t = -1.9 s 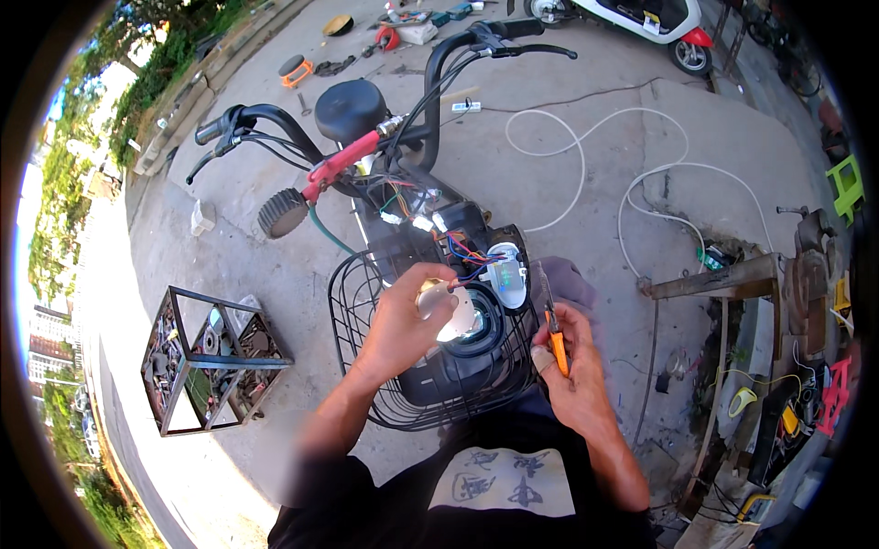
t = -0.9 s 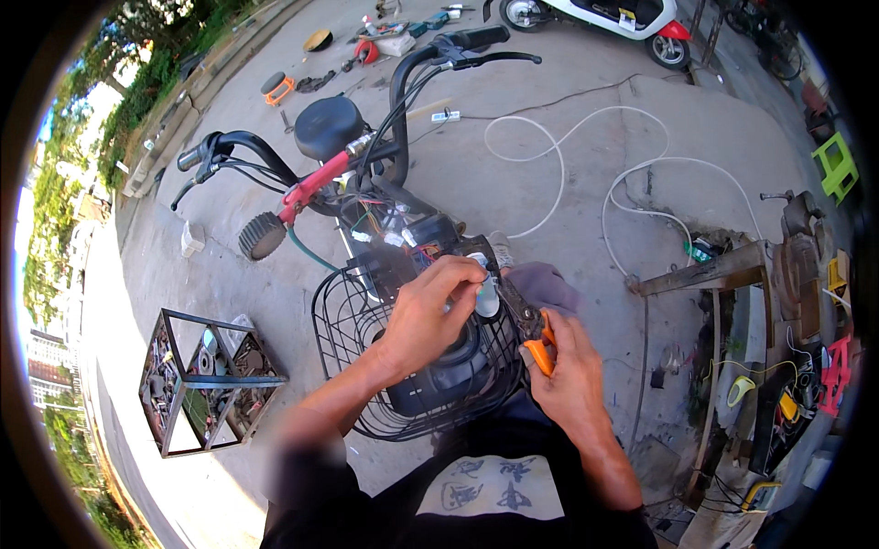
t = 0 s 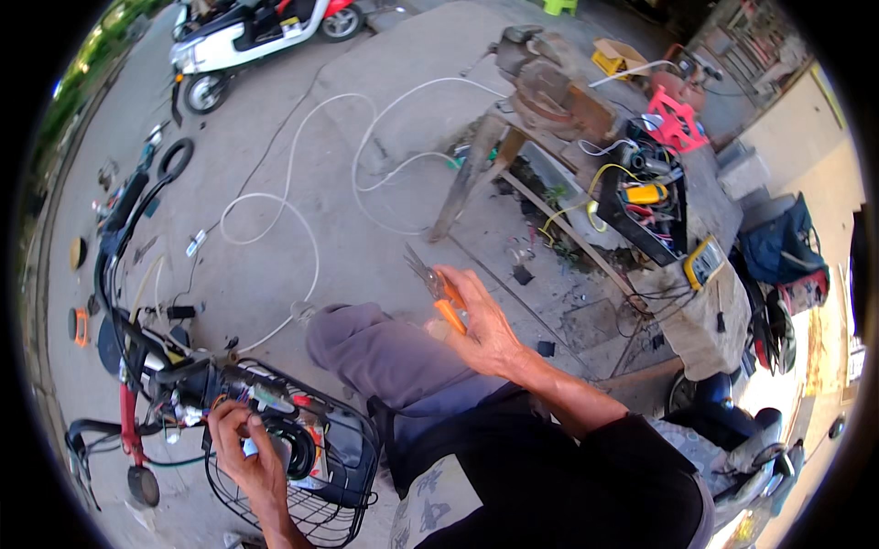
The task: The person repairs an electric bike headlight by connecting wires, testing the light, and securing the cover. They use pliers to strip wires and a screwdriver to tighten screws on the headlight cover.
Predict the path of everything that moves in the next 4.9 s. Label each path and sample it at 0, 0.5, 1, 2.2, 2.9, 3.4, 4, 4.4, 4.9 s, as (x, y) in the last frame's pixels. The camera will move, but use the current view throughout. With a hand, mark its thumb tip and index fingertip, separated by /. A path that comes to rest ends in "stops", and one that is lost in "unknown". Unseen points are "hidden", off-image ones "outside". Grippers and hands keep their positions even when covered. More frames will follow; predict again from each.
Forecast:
orange-handled pliers: (441, 295) (722, 257) (687, 276) (647, 355) hidden hidden hidden hidden hidden
round black headlight housing with lens: (286, 447) (286, 447) (286, 447) (272, 452) (265, 469) stops
black headlight cover with battery display: (269, 395) (269, 395) (269, 395) (267, 391) (267, 388) (270, 388) (261, 402) (247, 415) (244, 433)
left hand: (250, 417)/(249, 415) (253, 415)/(245, 405) (281, 439)/(265, 422) (308, 467)/(259, 440) (238, 451)/(222, 442) (248, 432)/(223, 416) (236, 434)/(223, 424) (251, 430)/(236, 423) (237, 442)/(223, 415)
right hand: (426, 329)/(441, 267) (705, 251)/(732, 255) (704, 216)/(720, 213) (306, 404)/(283, 358) (310, 397)/(293, 362) (286, 360)/(275, 353) (284, 387)/(264, 373) (281, 409)/(259, 388) (285, 430)/(258, 408)

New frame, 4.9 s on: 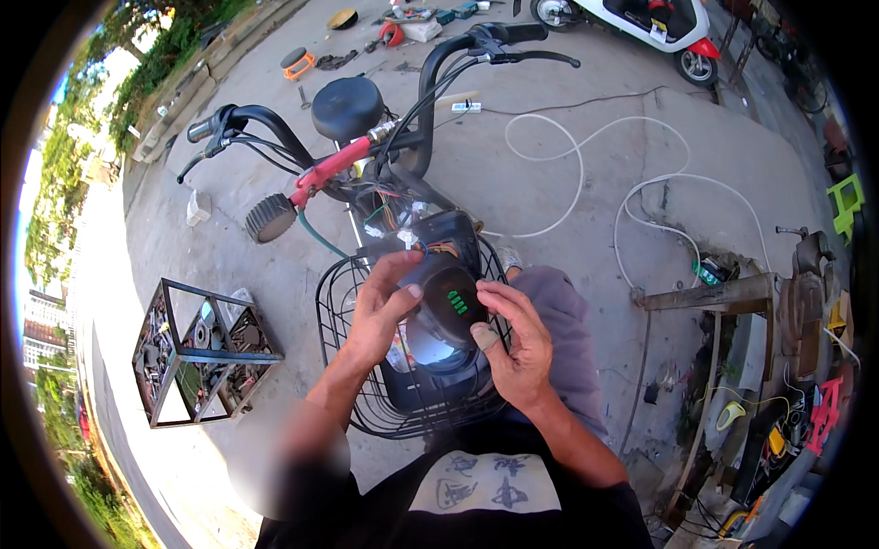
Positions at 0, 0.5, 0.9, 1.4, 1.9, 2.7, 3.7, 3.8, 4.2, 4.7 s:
black headlight cover with battery display: (448, 296) (466, 289) (487, 286) (444, 301) (490, 287) (489, 279) (495, 284) (494, 285) (499, 281) (498, 269)
left hand: (415, 289)/(419, 256) (401, 277)/(413, 254) (405, 270)/(397, 254) (407, 272)/(403, 249) (407, 272)/(404, 244) (416, 274)/(411, 246) (416, 272)/(392, 243) (420, 274)/(396, 241) (429, 286)/(402, 238) (430, 286)/(400, 243)
right hand: (475, 328)/(482, 293) (475, 317)/(487, 278) (502, 289)/(503, 265) (473, 325)/(471, 298) (498, 306)/(497, 288) (511, 305)/(500, 276) (500, 308)/(515, 269) (497, 307)/(511, 268) (503, 302)/(516, 267) (509, 287)/(517, 250)

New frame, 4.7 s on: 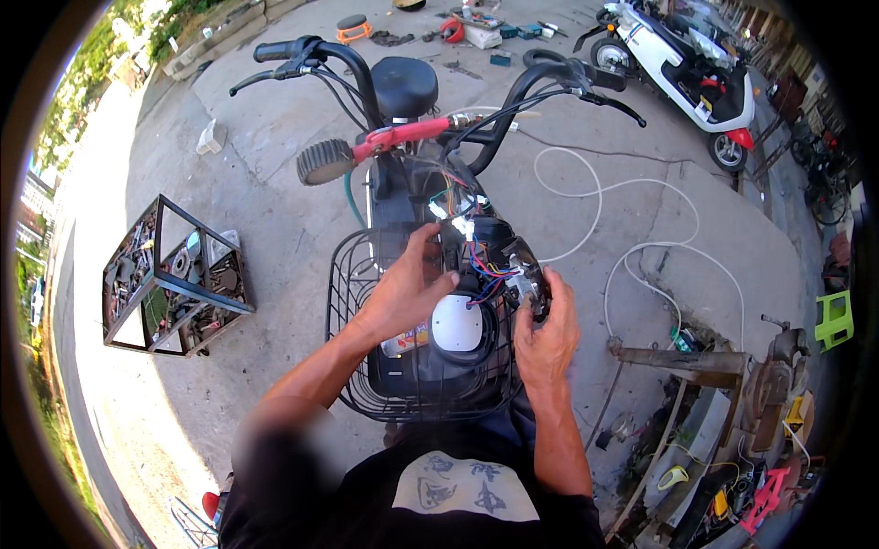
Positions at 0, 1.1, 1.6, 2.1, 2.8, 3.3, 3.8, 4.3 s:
white headlight LED plate: (457, 324) (457, 324) (457, 324) (457, 324) (457, 324) (457, 324) (485, 328) (490, 323)
black headlight cover with battery display: (526, 280) (522, 277) (519, 294) (524, 294) (521, 296) (513, 296) stops
left hand: (454, 278)/(434, 229) (436, 273)/(429, 229) (440, 269)/(435, 235) (440, 262)/(432, 223) (435, 262)/(426, 224) (429, 280)/(416, 234) (467, 370)/(468, 311) (453, 356)/(467, 306)
right hand: (528, 300)/(548, 267) (527, 295)/(544, 263) (519, 323)/(539, 287) (521, 321)/(546, 291) (496, 344)/(532, 297) (489, 345)/(527, 297) (485, 377)/(529, 316) (475, 389)/(523, 326)

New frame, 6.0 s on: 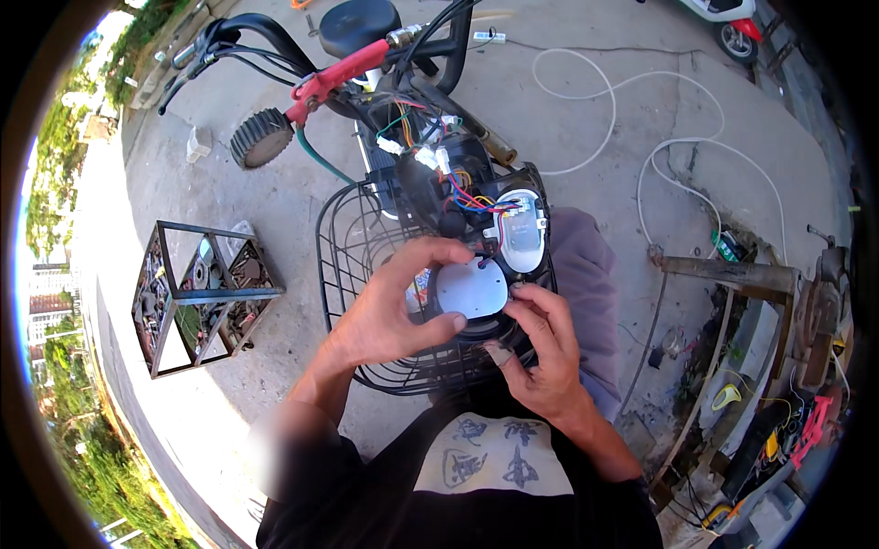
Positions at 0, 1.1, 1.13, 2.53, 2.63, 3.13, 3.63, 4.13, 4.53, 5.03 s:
white headlight LED plate: (471, 288) (473, 296) (474, 296) (470, 282) (465, 270) (470, 269) (475, 268) (470, 282) (471, 289) (468, 281)
round black headlight housing with lens: (470, 302) (470, 302) (470, 302) (470, 298) (466, 288) (466, 259) (477, 280) (469, 287) (469, 292) (464, 287)
left hand: (452, 324)/(463, 258) (464, 330)/(471, 283) (464, 330)/(471, 283) (467, 339)/(466, 270) (456, 302)/(463, 262) (422, 220)/(459, 241) (475, 313)/(472, 248) (464, 332)/(469, 269) (461, 328)/(472, 274) (459, 323)/(467, 267)
right hand: (492, 343)/(504, 303) (493, 345)/(509, 300) (493, 345)/(509, 300) (504, 323)/(506, 280) (494, 313)/(517, 268) (503, 285)/(520, 239) (529, 297)/(521, 249) (508, 324)/(503, 291) (496, 325)/(506, 292) (495, 321)/(500, 288)

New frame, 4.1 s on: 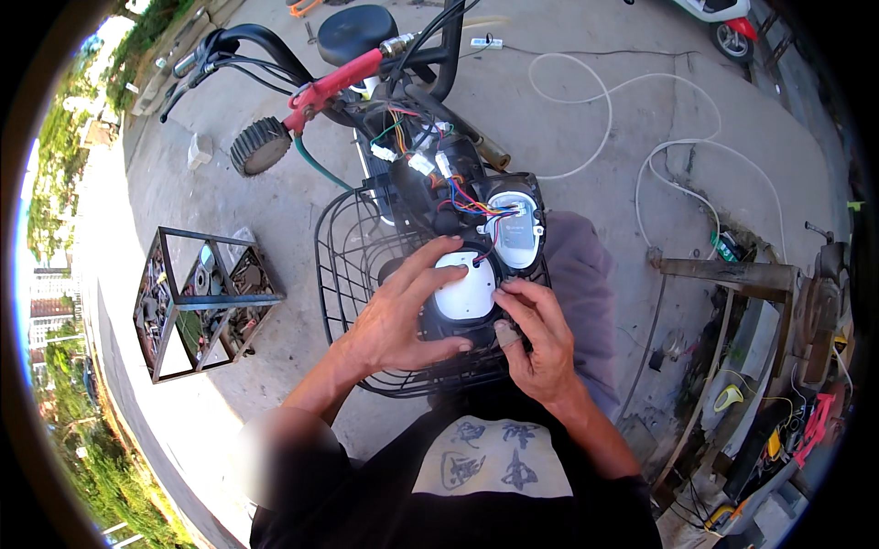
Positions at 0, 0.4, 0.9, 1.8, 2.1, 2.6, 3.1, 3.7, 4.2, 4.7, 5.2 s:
left hand: (459, 335)/(463, 273) (456, 331)/(466, 277) (454, 327)/(461, 270) (460, 333)/(457, 242) (457, 330)/(456, 243) (458, 328)/(457, 243) (462, 328)/(464, 264) (468, 327)/(470, 270) (460, 325)/(468, 269) (455, 325)/(464, 267) (445, 313)/(442, 262)
right hand: (503, 327)/(497, 294) (491, 328)/(500, 295) (491, 324)/(494, 291) (486, 317)/(493, 284) (486, 316)/(496, 283) (486, 315)/(495, 279) (486, 318)/(490, 278) (487, 314)/(491, 280) (493, 318)/(493, 296) (489, 324)/(488, 298) (485, 327)/(493, 299)

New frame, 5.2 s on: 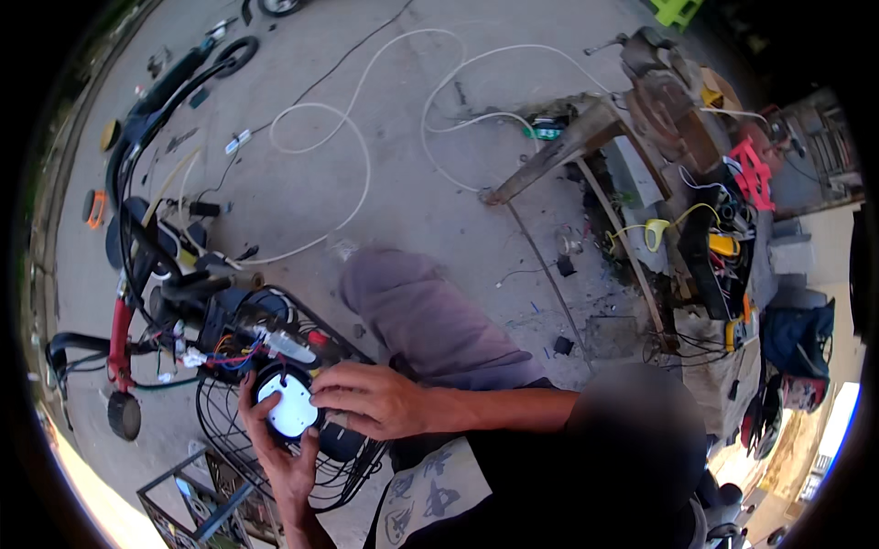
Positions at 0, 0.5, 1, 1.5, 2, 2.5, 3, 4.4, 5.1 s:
white headlight LED plate: (288, 405) (289, 389) (284, 371) (279, 399) (295, 398) (300, 399) stops
round black headlight housing with lens: (288, 402) (293, 387) (287, 369) (281, 398) (295, 398) stops
small screw: hidden hidden hidden hidden hidden (336, 392) (319, 390) stops
left hand: (311, 428)/(276, 397) (304, 415)/(269, 388) (293, 405)/(255, 376) (322, 395)/(287, 359) (323, 420)/(283, 391) (327, 425)/(287, 392) stops
right hand: (341, 418)/(318, 403) (607, 313)/(617, 306) (735, 376)/(739, 371) (732, 345)/(731, 345) (776, 326)/(771, 322) (347, 386)/(330, 383) (343, 385)/(312, 383) (336, 392)/(316, 384) (335, 392)/(313, 386)

